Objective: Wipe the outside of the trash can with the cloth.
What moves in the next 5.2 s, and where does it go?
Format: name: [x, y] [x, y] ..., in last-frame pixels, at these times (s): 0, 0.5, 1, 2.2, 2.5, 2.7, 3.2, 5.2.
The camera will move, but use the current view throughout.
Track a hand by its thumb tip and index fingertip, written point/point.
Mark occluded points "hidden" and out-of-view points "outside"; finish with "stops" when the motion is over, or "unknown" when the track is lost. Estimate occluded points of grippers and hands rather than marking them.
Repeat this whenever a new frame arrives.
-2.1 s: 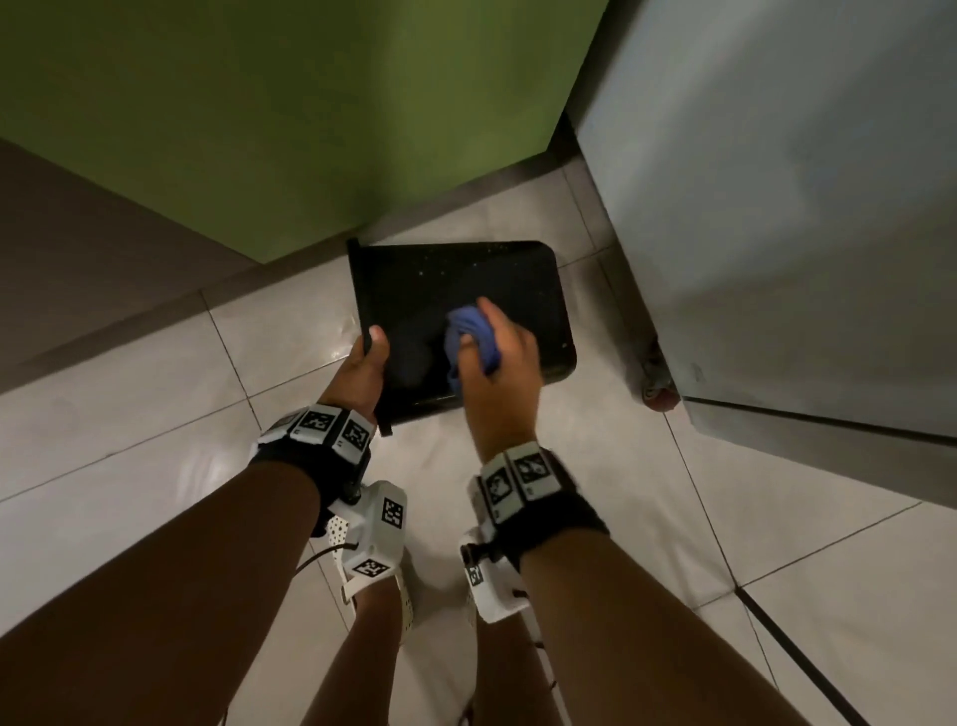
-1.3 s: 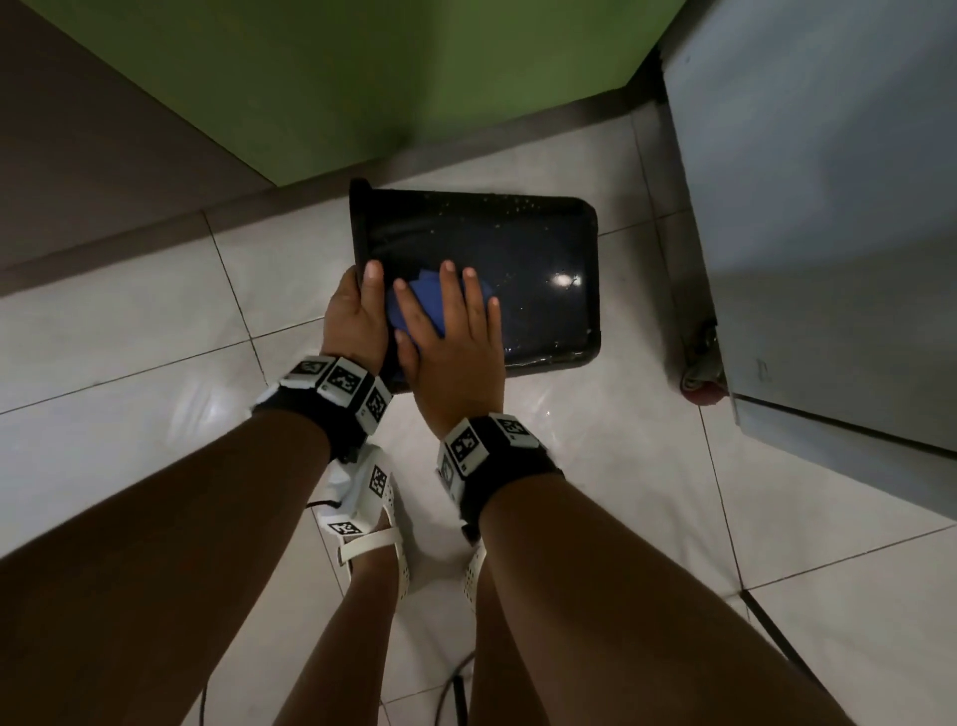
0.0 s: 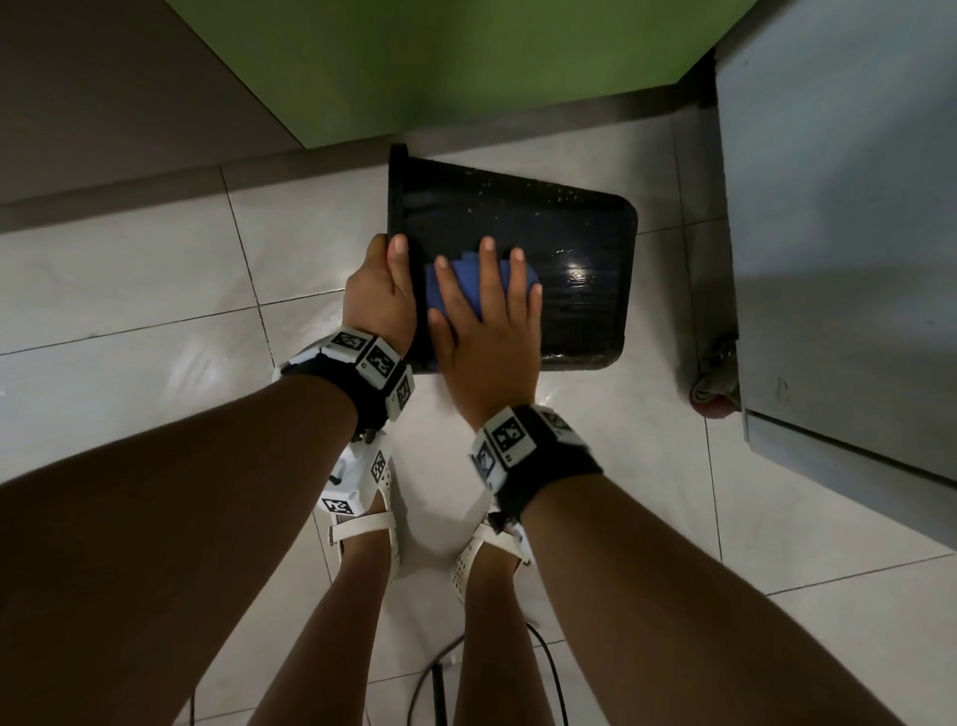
black trash can: [508, 269] [509, 266] [510, 269] [504, 265] [508, 279] [507, 271] [507, 273] [537, 284]
blue cloth: [478, 289] [612, 223] [510, 267] [572, 210] [484, 269] [465, 262] [612, 228] [507, 290]
left hand: [397, 230]/[406, 254] [395, 229]/[402, 253] [392, 233]/[405, 256] [389, 237]/[405, 264] [392, 244]/[405, 269] [389, 236]/[403, 260] [391, 236]/[405, 258] [436, 194]/[450, 229]
right hand: [434, 313]/[446, 270] [612, 204]/[639, 173] [466, 289]/[479, 244] [549, 202]/[572, 155] [433, 293]/[444, 241] [422, 288]/[436, 234] [593, 226]/[621, 182] [471, 296]/[492, 250]

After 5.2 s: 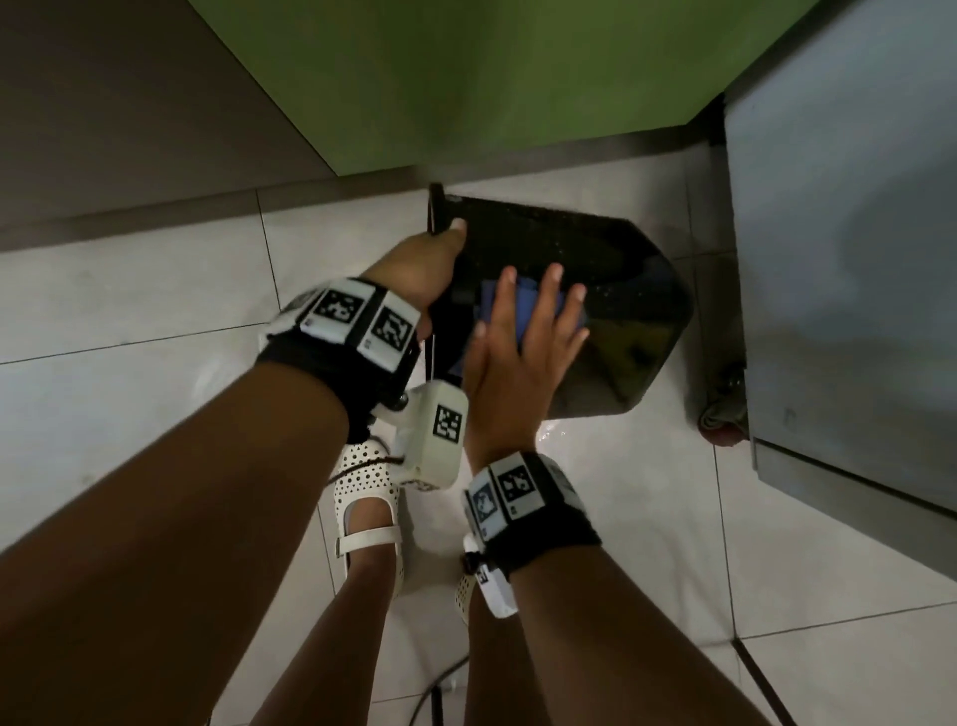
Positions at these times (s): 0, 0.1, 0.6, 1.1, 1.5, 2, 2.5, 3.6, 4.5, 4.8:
black trash can: [553, 304] [555, 286] [528, 263] [529, 275] [527, 273] [526, 271] [526, 272] [527, 275] [534, 297] [540, 297]
blue cloth: [525, 308] [507, 289] [555, 300] [601, 302] [479, 325] [598, 286] [485, 301] [531, 284] [548, 224] [545, 224]
left hand: [460, 217]/[471, 250] [456, 207]/[465, 239] [431, 264]/[454, 288] [415, 242]/[443, 265] [416, 239]/[453, 265] [418, 249]/[427, 261] [410, 256]/[415, 239] [409, 258]/[421, 251] [408, 268]/[417, 280] [442, 278]/[437, 301]
right hand: [490, 312]/[511, 270] [458, 297]/[477, 248] [553, 289]/[572, 276] [602, 295]/[636, 269] [443, 334]/[467, 285] [589, 272]/[624, 233] [449, 303]/[475, 259] [496, 285]/[520, 246] [543, 211]/[562, 181] [525, 210]/[542, 183]

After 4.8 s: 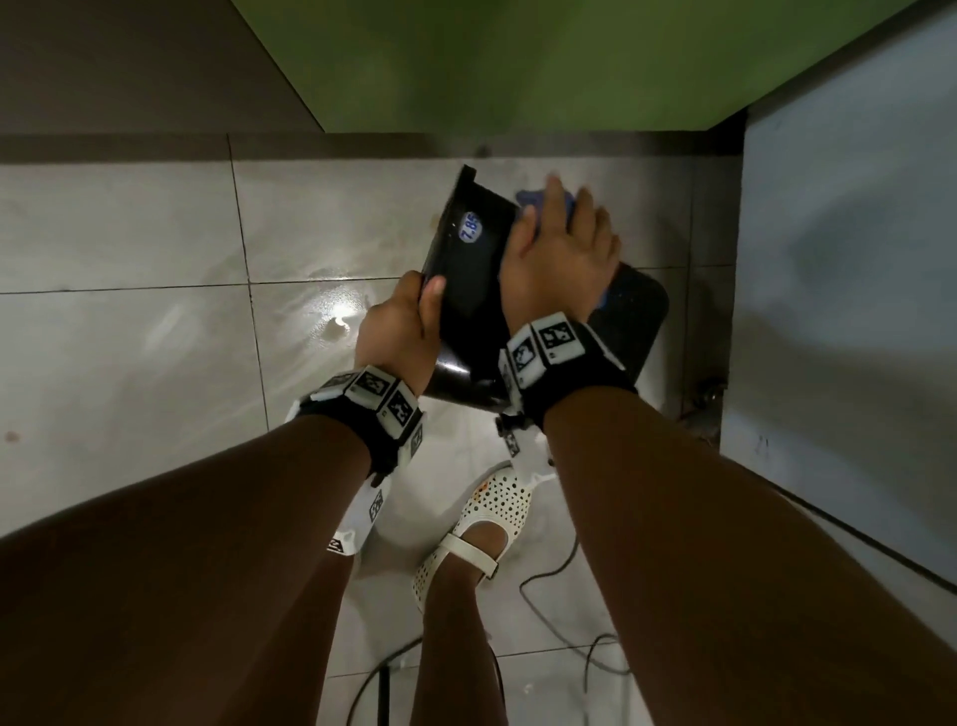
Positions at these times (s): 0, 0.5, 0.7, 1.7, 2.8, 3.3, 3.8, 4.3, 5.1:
black trash can: [535, 304] [513, 282] [512, 284] [519, 318] [532, 270] [536, 266] stops
blue cloth: [549, 225] [531, 223] [605, 243] [611, 309] [543, 307] [584, 305] [628, 291] [487, 254] [550, 228]
left hand: [433, 272]/[424, 293] [402, 262]/[397, 286] [401, 266]/[402, 287] [432, 203]/[441, 216] [427, 278]/[438, 295] [420, 233]/[428, 248] stops
right hand: [530, 207]/[550, 179] [512, 213]/[535, 165] [598, 233]/[640, 212] [611, 309]/[651, 282] [535, 301]/[566, 260] [576, 298]/[614, 262] [628, 282]/[680, 269] [444, 258]/[465, 209] [521, 238]/[539, 181]

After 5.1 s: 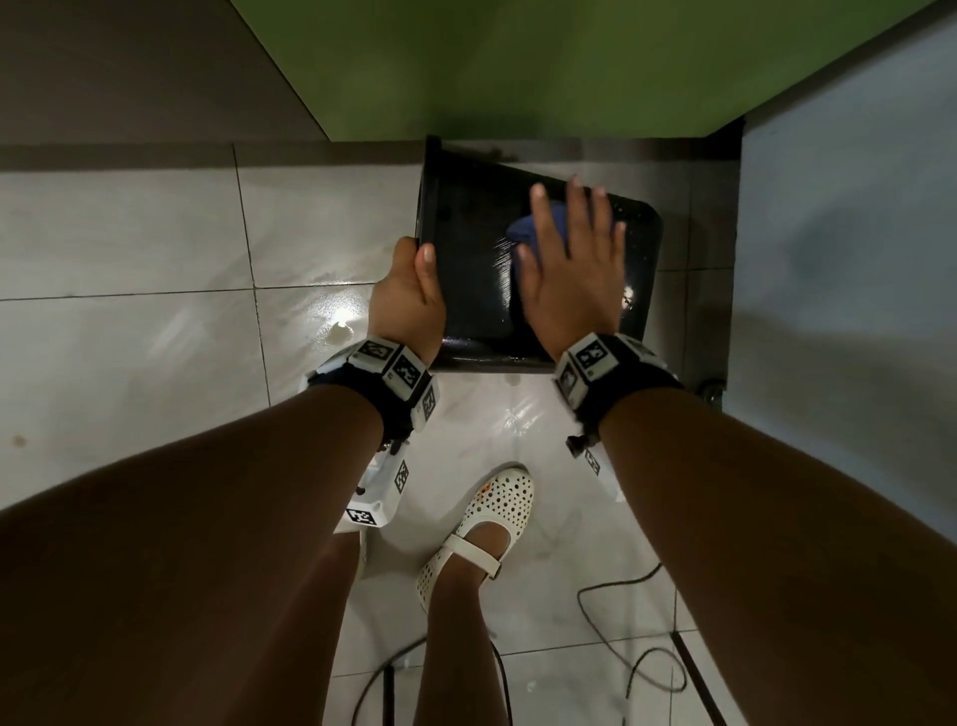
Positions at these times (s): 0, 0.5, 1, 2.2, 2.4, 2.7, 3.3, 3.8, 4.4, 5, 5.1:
black trash can: [534, 266] [532, 268] [533, 273] [527, 307] [526, 312] [536, 280] [533, 266] [532, 250] [536, 249] [531, 243] [532, 243]
blue cloth: [550, 235] [648, 229] [494, 314] [585, 351] [600, 357] [537, 315] [470, 310] [552, 292] [595, 295] [545, 209] [599, 195]
right hand: [523, 245]/[540, 189] [668, 212]/[709, 218] [434, 336]/[460, 279] unknown

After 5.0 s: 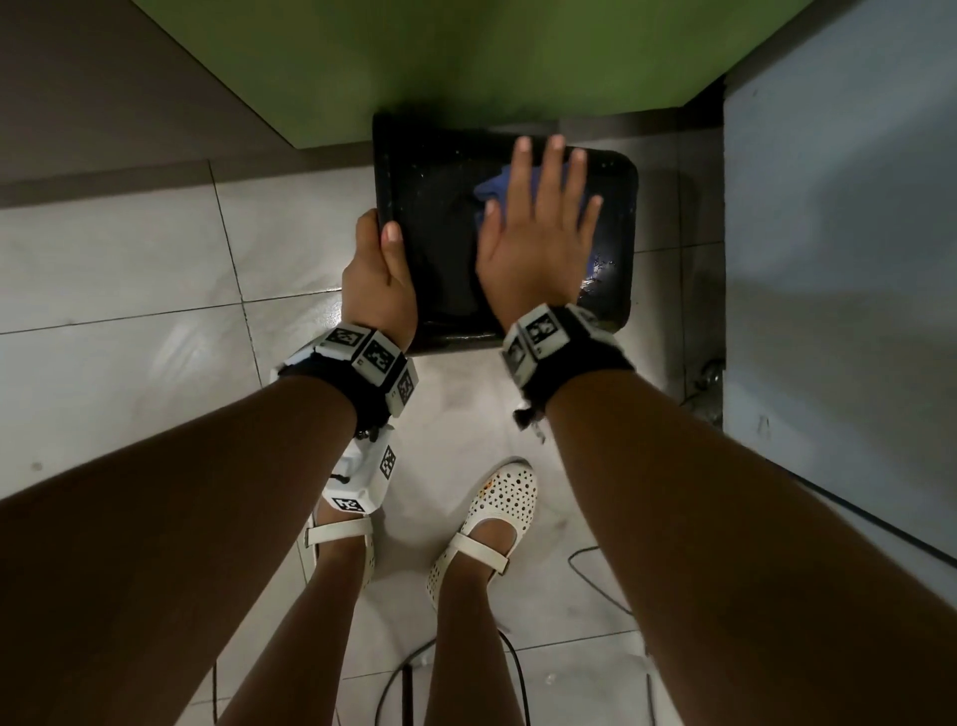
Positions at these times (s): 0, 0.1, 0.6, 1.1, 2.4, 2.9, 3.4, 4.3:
black trash can: [504, 235] [505, 234] [507, 242] [504, 244] [500, 242] [492, 293] [492, 325] [489, 246]
blue cloth: [517, 198] [572, 178] [630, 234] [452, 207] [595, 190] [592, 274] [590, 299] [434, 313]
left hand: [389, 221]/[394, 212] [390, 219]/[395, 215] [386, 225]/[397, 226] [382, 225]/[391, 211] [382, 226]/[393, 237] [352, 148]/[398, 209] [393, 203]/[393, 211] [381, 245]/[408, 275]
right hand: [496, 203]/[526, 149] [543, 184]/[583, 130] [635, 225]/[682, 219] [410, 210]/[425, 152] [586, 189]/[637, 156] [575, 274]/[623, 258] [570, 295]/[617, 278] [397, 317]/[425, 271]

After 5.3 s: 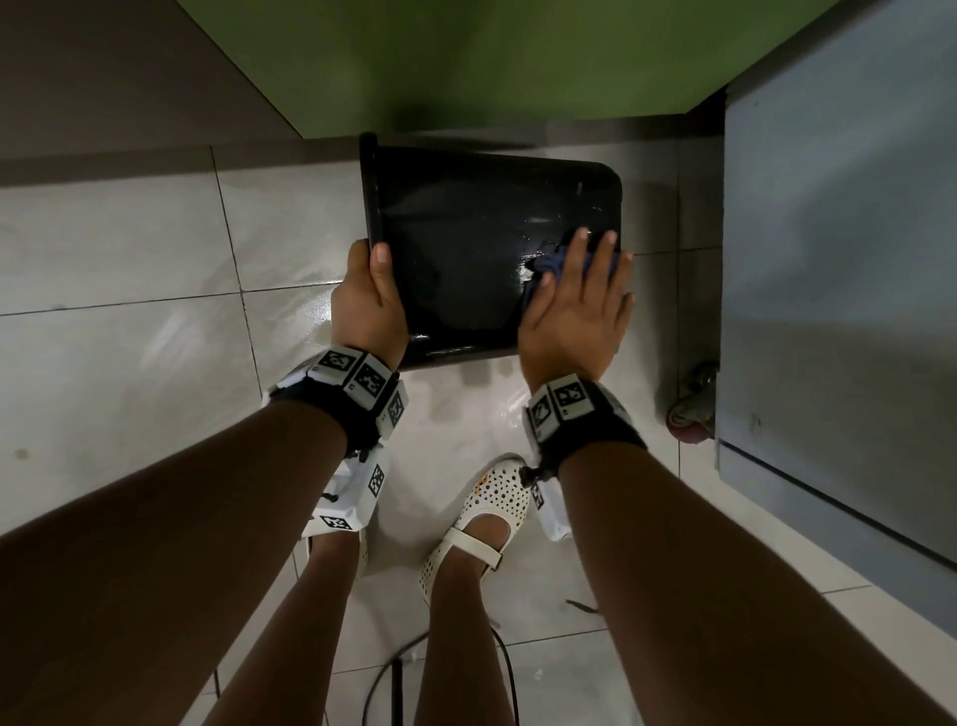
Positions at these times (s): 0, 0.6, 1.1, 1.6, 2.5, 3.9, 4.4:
black trash can: [493, 251] [492, 249] [484, 246] [490, 246] [495, 244] [484, 277] [477, 274]
blue cloth: [571, 271] [506, 273] [531, 202] [604, 211] [586, 197] [474, 288] [429, 304]
left hand: [376, 236]/[389, 256] [374, 239]/[394, 263] [366, 235]/[383, 262] [364, 238]/[386, 261] [372, 236]/[383, 261] [357, 255]/[395, 274] [351, 267]/[384, 276]
right hand: [553, 272]/[584, 233] [471, 268]/[512, 229] [497, 197]/[516, 144] [574, 156]/[616, 122] [556, 177]/[591, 131] [432, 277]/[455, 235] [373, 310]/[393, 262]

